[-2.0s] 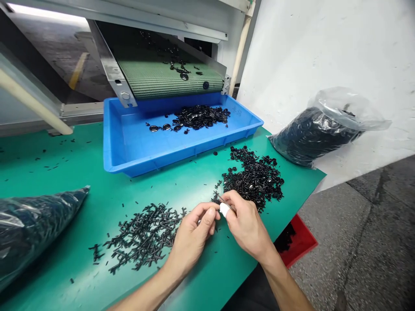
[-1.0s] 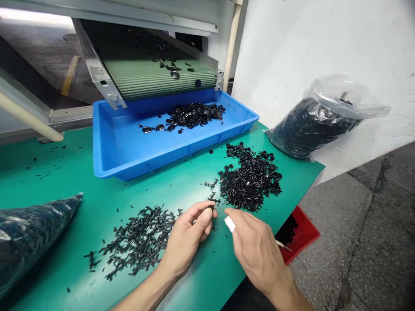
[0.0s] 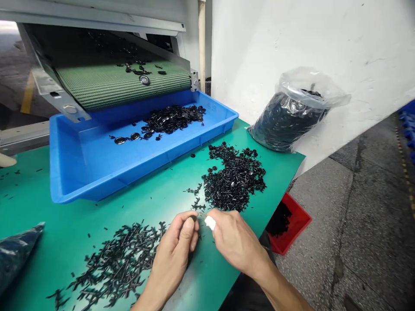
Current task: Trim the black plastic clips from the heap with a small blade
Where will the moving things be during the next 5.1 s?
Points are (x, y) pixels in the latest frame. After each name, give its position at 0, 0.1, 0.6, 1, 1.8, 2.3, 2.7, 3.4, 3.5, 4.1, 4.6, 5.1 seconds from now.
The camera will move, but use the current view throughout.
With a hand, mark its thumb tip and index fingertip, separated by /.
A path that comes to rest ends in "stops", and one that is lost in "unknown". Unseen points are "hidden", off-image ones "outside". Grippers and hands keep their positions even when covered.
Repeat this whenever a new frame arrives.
small blade with thin pale handle: hidden hidden (252, 200) (253, 214) (255, 252) (254, 255) (250, 225) (245, 190) (248, 195) (205, 204) (262, 252) (258, 248)
left hand: (196, 218)/(200, 214) (191, 215)/(197, 210) (181, 211)/(189, 226) (190, 215)/(198, 215) (193, 216)/(197, 213) (197, 219)/(196, 217) (193, 217)/(196, 220) (182, 210)/(192, 219) (183, 211)/(192, 219) (191, 215)/(197, 209) stops
right hand: (221, 223)/(213, 231) (227, 212)/(219, 218) (214, 192)/(206, 196) (207, 219)/(190, 220) (214, 230)/(199, 230) (210, 230)/(199, 236) (220, 223)/(215, 234) (210, 187)/(204, 186) (213, 185)/(206, 187) (201, 217)/(197, 221) (218, 227)/(205, 227) (216, 228)/(201, 224)

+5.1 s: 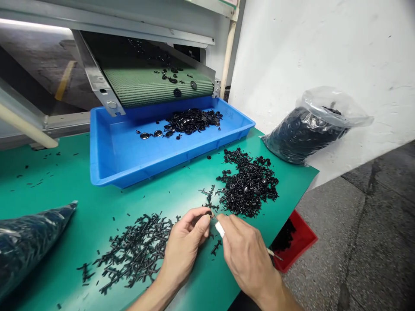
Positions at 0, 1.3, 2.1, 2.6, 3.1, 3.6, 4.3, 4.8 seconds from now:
small blade with thin pale handle: (271, 252) (256, 211) (265, 228) (272, 243) (271, 249) (227, 197) (279, 214) hidden
black plastic clip: hidden hidden hidden hidden hidden hidden (221, 198) (210, 211)
left hand: (209, 213)/(210, 210) (195, 205)/(201, 216) (208, 211)/(209, 206) (209, 214)/(210, 208) (215, 220)/(216, 216) (214, 213)/(214, 211) (209, 209)/(215, 216) (209, 211)/(213, 205)
right hand: (229, 227)/(215, 222) (217, 200)/(210, 204) (234, 224)/(212, 213) (230, 226)/(215, 222) (230, 229)/(220, 234) (242, 206)/(234, 211) (229, 196)/(226, 203) (234, 225)/(217, 214)

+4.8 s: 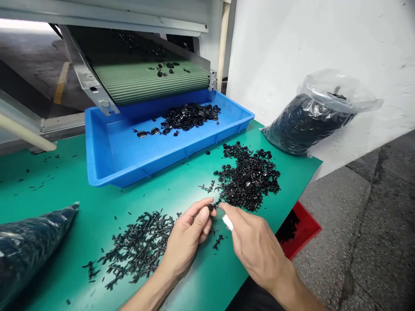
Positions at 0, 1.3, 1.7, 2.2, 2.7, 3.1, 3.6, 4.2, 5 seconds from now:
small blade with thin pale handle: hidden (272, 250) (277, 244) hidden hidden hidden (278, 250) (272, 257) (275, 264)
black plastic clip: hidden hidden hidden hidden (235, 208) (220, 215) (215, 210) (215, 216) (216, 217)
left hand: (209, 208)/(213, 201) (213, 212)/(215, 209) (214, 214)/(213, 212) (210, 208)/(211, 203) (206, 204)/(209, 226) (220, 215)/(221, 227) (215, 212)/(218, 214) (218, 218)/(217, 218) (220, 219)/(218, 219)
right hand: (235, 221)/(217, 210) (225, 223)/(218, 226) (228, 221)/(220, 226) (247, 204)/(239, 208) (244, 210)/(228, 207) (235, 220)/(216, 215) (234, 224)/(220, 219) (231, 231)/(220, 216) (233, 233)/(222, 217)

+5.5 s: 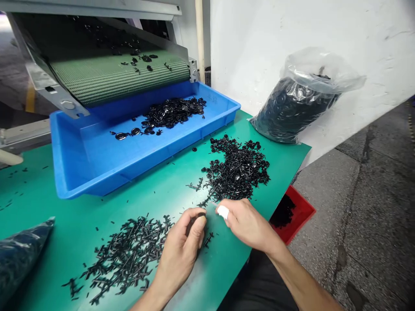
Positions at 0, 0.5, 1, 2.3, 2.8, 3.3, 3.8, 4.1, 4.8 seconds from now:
small blade with thin pale handle: (273, 243) (279, 233) hidden (253, 235) (280, 242) (240, 235) (259, 241) (275, 246) (277, 256)
black plastic clip: hidden hidden hidden hidden hidden (176, 245) (212, 229) stops
left hand: (205, 216)/(207, 214) (165, 198)/(169, 195) unknown
right hand: (229, 216)/(229, 226) (241, 207)/(235, 212) (226, 217)/(220, 213) (218, 221)/(202, 206) (240, 216)/(227, 206) (207, 222)/(195, 209) (240, 228)/(225, 224) (235, 233)/(221, 225) (233, 236)/(221, 246)

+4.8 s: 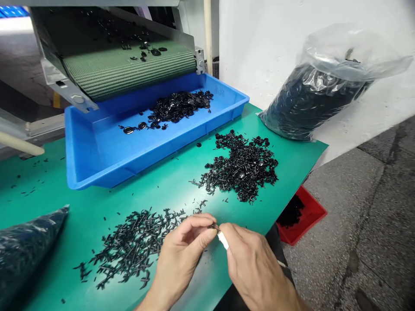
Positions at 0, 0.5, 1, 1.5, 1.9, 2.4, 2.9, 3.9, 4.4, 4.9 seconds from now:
small blade with thin pale handle: (281, 263) hidden hidden hidden (233, 212) (292, 255) (289, 240) (285, 216) (285, 230) (285, 248)
black plastic clip: (213, 227) (198, 210) hidden hidden hidden hidden hidden hidden hidden hidden
black plastic clip: hidden hidden (239, 198) (226, 204) (226, 204) (228, 209) (222, 205) hidden hidden hidden
left hand: (216, 228)/(214, 226) (202, 212)/(199, 209) (239, 208)/(241, 212) (227, 204)/(228, 203) (226, 206)/(228, 200) (231, 211)/(226, 208) (225, 205)/(225, 203) (217, 194)/(220, 197) (221, 199)/(225, 194) (223, 202)/(225, 201)
right hand: (234, 238)/(221, 246) (255, 211)/(245, 207) (255, 205)/(240, 197) (253, 221)/(231, 200) (249, 221)/(233, 212) (246, 222)/(234, 208) (246, 218)/(237, 226) (241, 196)/(231, 193) (249, 214)/(231, 195) (243, 217)/(229, 209)

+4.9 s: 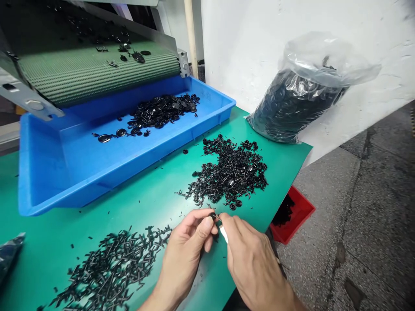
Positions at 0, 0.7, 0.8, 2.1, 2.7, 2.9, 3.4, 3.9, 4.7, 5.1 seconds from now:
small blade with thin pale handle: (278, 261) (278, 262) (277, 263) hidden hidden hidden (223, 224) (217, 223) hidden hidden
black plastic clip: (233, 206) (233, 206) (233, 206) (236, 208) (218, 225) (218, 225) (215, 219) (216, 223) hidden hidden
black plastic clip: (239, 203) (239, 203) (239, 203) (239, 203) (239, 203) (239, 203) (239, 203) (239, 203) (232, 213) (217, 218)
left hand: (212, 216)/(214, 213) (213, 216)/(215, 215) (214, 217)/(214, 215) (209, 212)/(217, 215) (216, 218)/(221, 222) (212, 215)/(218, 225) (212, 215)/(217, 212) (217, 224)/(217, 217) (219, 215)/(224, 217) (216, 212)/(223, 212)
right hand: (234, 229)/(218, 222) (227, 228)/(217, 226) (226, 228)/(217, 225) (246, 213)/(234, 210) (236, 232)/(219, 232) (231, 229)/(219, 233) (237, 234)/(221, 228) (234, 233)/(221, 235) (241, 219)/(235, 217) (247, 235)/(226, 212)

